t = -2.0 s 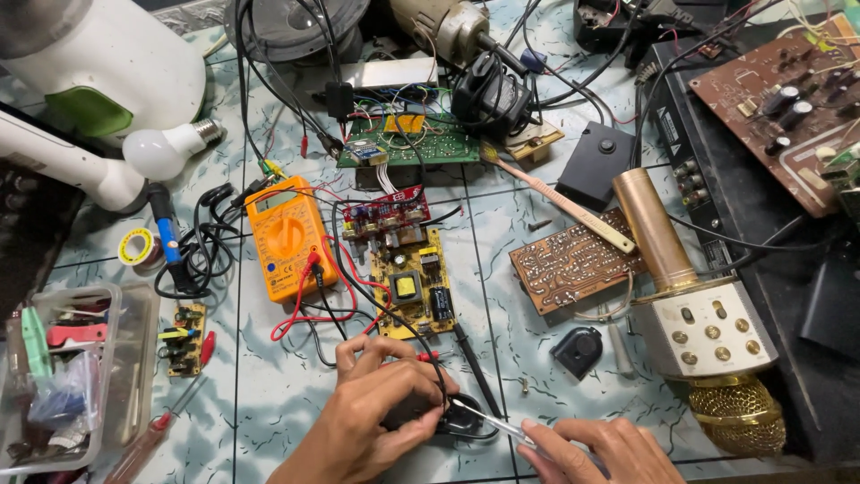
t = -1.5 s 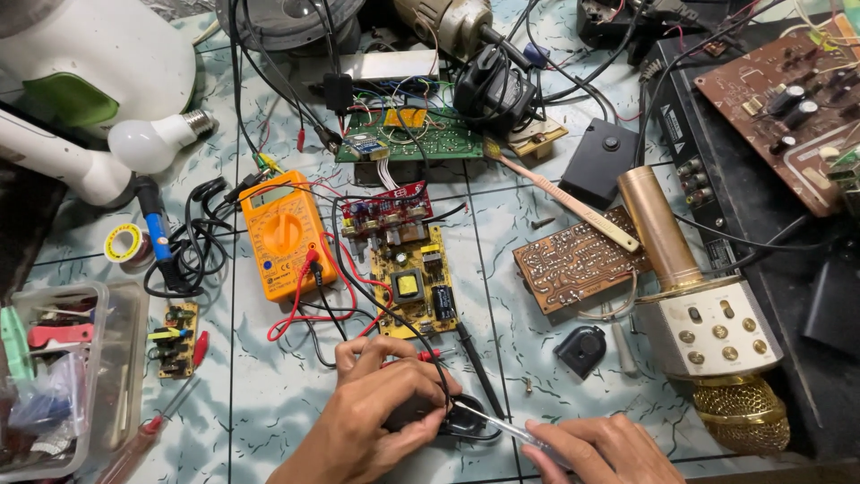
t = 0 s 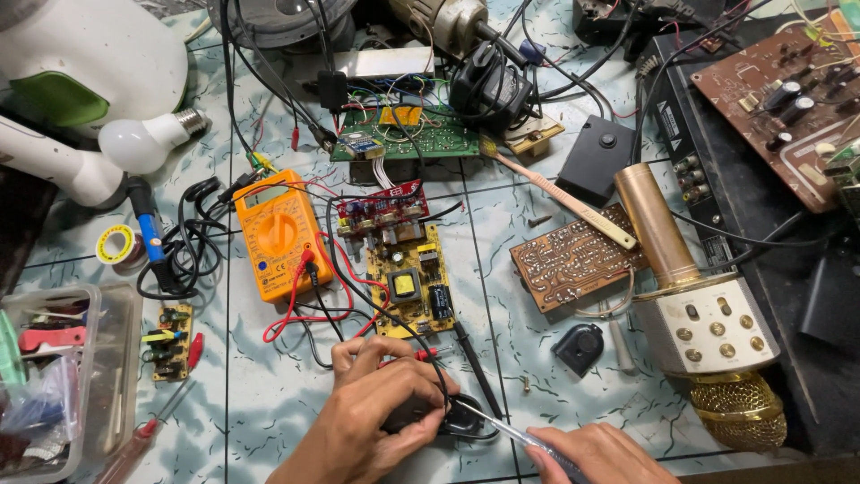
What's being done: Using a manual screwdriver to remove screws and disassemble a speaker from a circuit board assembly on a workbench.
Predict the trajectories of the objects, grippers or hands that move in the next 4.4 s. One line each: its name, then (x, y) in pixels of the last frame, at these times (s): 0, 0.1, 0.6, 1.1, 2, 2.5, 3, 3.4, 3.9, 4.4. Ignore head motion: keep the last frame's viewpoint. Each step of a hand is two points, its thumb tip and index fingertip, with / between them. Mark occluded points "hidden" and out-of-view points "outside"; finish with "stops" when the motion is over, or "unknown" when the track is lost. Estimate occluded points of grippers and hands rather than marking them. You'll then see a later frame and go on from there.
right hand: (539, 443)/(530, 424) (537, 442)/(530, 423) (537, 437)/(526, 425) (530, 433)/(522, 422) (528, 425)/(519, 423) (531, 433)/(526, 424) (527, 429)/(525, 426) stops

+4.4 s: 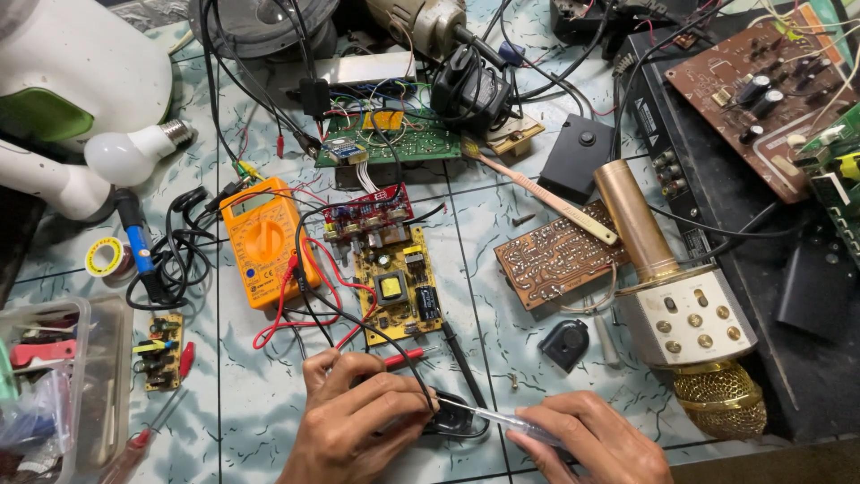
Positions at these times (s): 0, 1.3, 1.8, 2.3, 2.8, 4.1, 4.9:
clear-handled tester screwdriver: (511, 422) (503, 424) (500, 424) (503, 426) (512, 428) (502, 454) (502, 457)
left hand: (432, 410)/(424, 407) (429, 411)/(424, 408) (425, 412)/(419, 409) (425, 413)/(423, 409) (425, 418)/(420, 414) (418, 418)/(420, 409) (417, 419)/(422, 406)
right hand: (510, 424)/(519, 413) (508, 428)/(516, 407) (507, 432)/(510, 410) (509, 438)/(510, 418) (514, 442)/(512, 424) (512, 456)/(508, 429) (511, 459)/(510, 432)

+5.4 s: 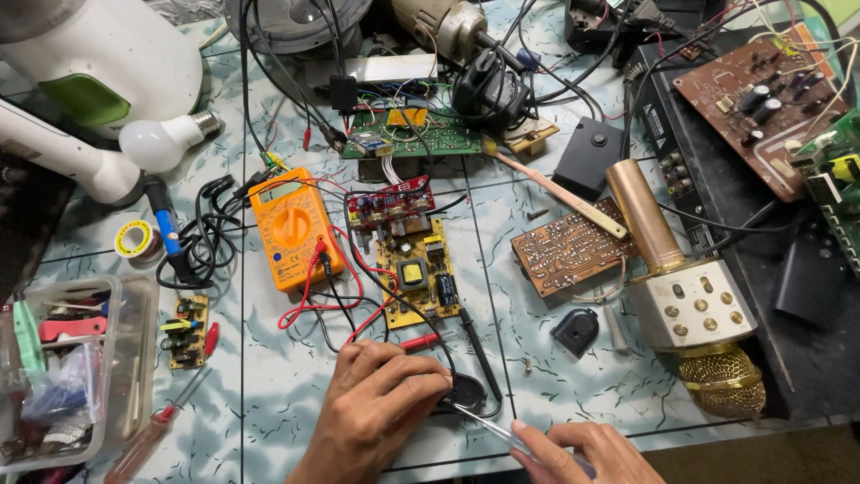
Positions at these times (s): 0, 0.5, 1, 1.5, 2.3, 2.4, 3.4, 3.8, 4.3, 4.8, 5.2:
right hand: (521, 440)/(519, 420) (517, 445)/(520, 419) (519, 442)/(521, 419) (518, 444)/(518, 422) (518, 441)/(514, 422) (515, 439)/(514, 421) (522, 442)/(527, 414) (523, 419)/(527, 404) (525, 437)/(531, 412) (520, 437)/(523, 420) (516, 449)/(517, 420)

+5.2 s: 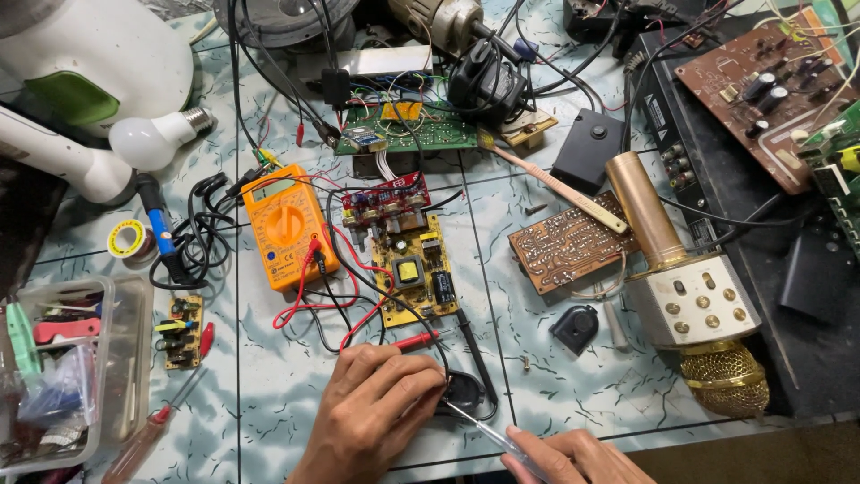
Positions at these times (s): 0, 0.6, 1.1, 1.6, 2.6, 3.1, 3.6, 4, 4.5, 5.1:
clear-handled tester screwdriver: (509, 445) (508, 445) (509, 446) (510, 447) (508, 446) (508, 444) (514, 440) (513, 424) stops
left hand: (442, 386)/(439, 381) (442, 386)/(433, 382) (435, 394)/(448, 380) (439, 404)/(450, 377) (424, 405)/(453, 381) (436, 399)/(452, 380) (440, 399)/(453, 381) stops
right hand: (514, 447)/(515, 418) (513, 443)/(514, 418) (510, 447)/(512, 419) (514, 440)/(516, 419) (514, 448)/(516, 421) (515, 445)/(518, 419) (522, 440)/(525, 414) (520, 416)/(521, 402) (514, 415)/(514, 400) (518, 417)/(519, 407)

